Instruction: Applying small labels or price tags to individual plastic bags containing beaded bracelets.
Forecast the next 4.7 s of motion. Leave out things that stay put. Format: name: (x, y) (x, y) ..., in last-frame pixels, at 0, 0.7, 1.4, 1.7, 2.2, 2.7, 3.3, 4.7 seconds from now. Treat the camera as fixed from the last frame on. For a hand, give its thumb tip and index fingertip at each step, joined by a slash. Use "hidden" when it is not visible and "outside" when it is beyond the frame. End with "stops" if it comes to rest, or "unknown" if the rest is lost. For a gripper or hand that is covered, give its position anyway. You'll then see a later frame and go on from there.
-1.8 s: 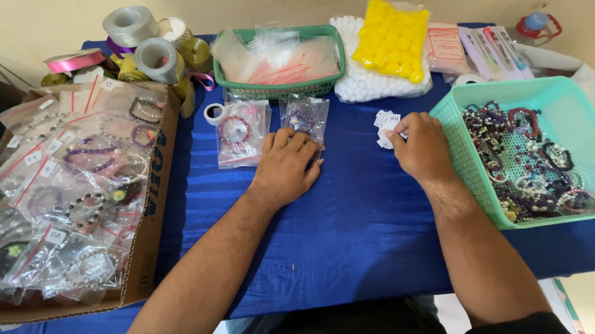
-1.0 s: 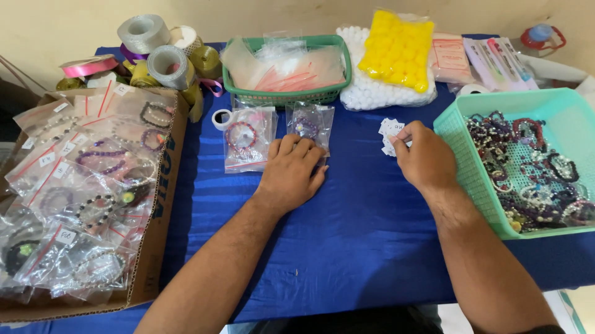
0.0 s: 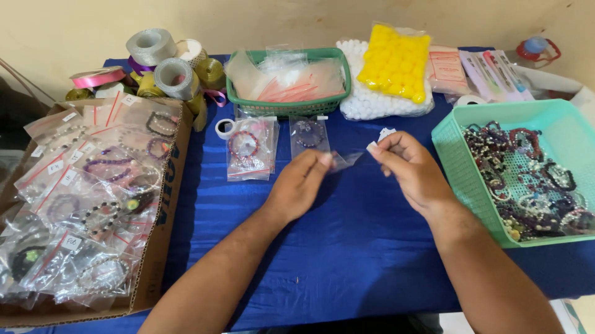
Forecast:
clear bag with purple bead bracelet: (338, 161) (339, 175) (343, 181) (344, 179) (345, 189) (344, 190) (330, 174) (118, 210)
small white price label: (373, 148) (349, 164) (349, 164) (345, 167) (349, 171) (346, 170) (337, 155) hidden
left hand: (331, 164)/(332, 166) (331, 159)/(345, 160) (340, 173)/(350, 167) (340, 172)/(346, 167) (338, 169)/(344, 169) (335, 166)/(342, 170) (329, 149)/(333, 152) (157, 104)/(142, 86)
right hand: (377, 151)/(381, 149) (356, 169)/(359, 165) (354, 167)/(363, 148) (352, 173)/(355, 169) (357, 168)/(349, 175) (351, 178)/(346, 177) (360, 173)/(355, 166) (407, 143)/(409, 143)

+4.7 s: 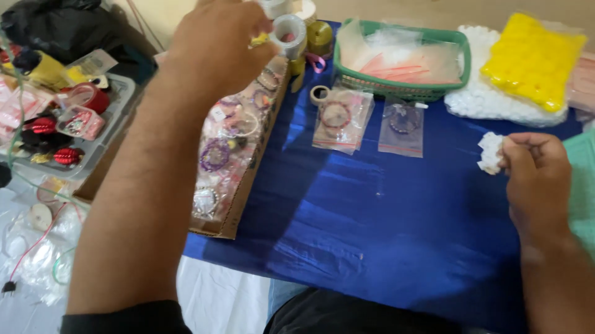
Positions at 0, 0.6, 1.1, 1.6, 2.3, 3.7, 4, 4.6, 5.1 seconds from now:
left hand: (272, 48)/(263, 27) (427, 161)/(424, 153) (425, 165)/(424, 155) stops
right hand: (509, 143)/(512, 143) (504, 142)/(509, 135) (483, 145)/(495, 139) (489, 142)/(491, 141) (504, 130)/(506, 134) (483, 137)/(495, 134) stops

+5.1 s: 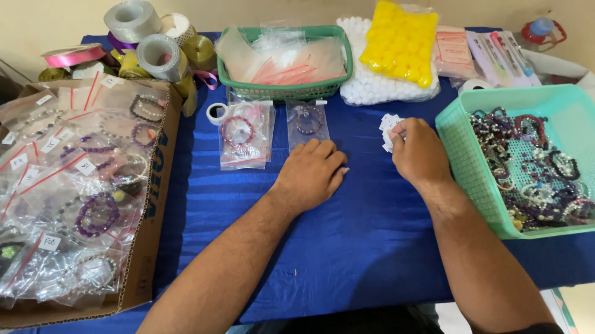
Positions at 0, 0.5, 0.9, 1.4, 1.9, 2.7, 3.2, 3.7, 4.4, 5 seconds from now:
clear bag with dark purple bead bracelet: (307, 122) (307, 122) (307, 122) (320, 125) (340, 149) (350, 160) (347, 170) (364, 181) (160, 136) (37, 240)
small white price label: hidden hidden hidden (380, 136) (360, 152) (360, 147) (357, 154) (360, 152) (153, 93) hidden
left hand: (344, 173)/(343, 161) (344, 171)/(341, 160) (344, 169)/(345, 156) (333, 153)/(322, 150) (335, 138)/(344, 147) (357, 162)/(359, 152) (355, 165)/(358, 160) (353, 155)/(353, 158) (151, 98)/(156, 108) (71, 191)/(53, 157)
right hand: (393, 134)/(400, 131) (398, 132)/(406, 128) (397, 132)/(405, 132) (383, 134)/(381, 127) (364, 153)/(363, 147) (361, 149)/(366, 145) (363, 157)/(362, 155) (368, 151)/(366, 151) (356, 170)/(351, 163) (352, 179)/(351, 166)

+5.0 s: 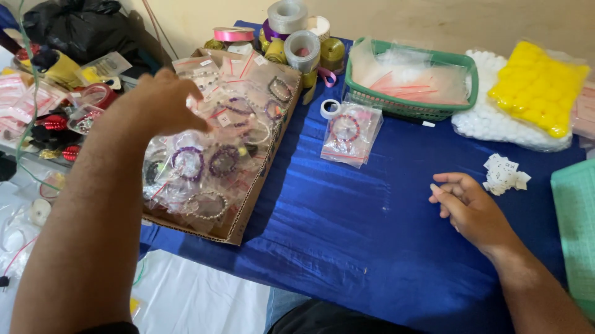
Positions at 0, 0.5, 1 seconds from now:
left hand: (208, 132)/(201, 103) (412, 120)/(401, 115) (435, 189)/(434, 178)
right hand: (434, 192)/(435, 181) (535, 158)/(549, 142) (488, 164)/(497, 159)

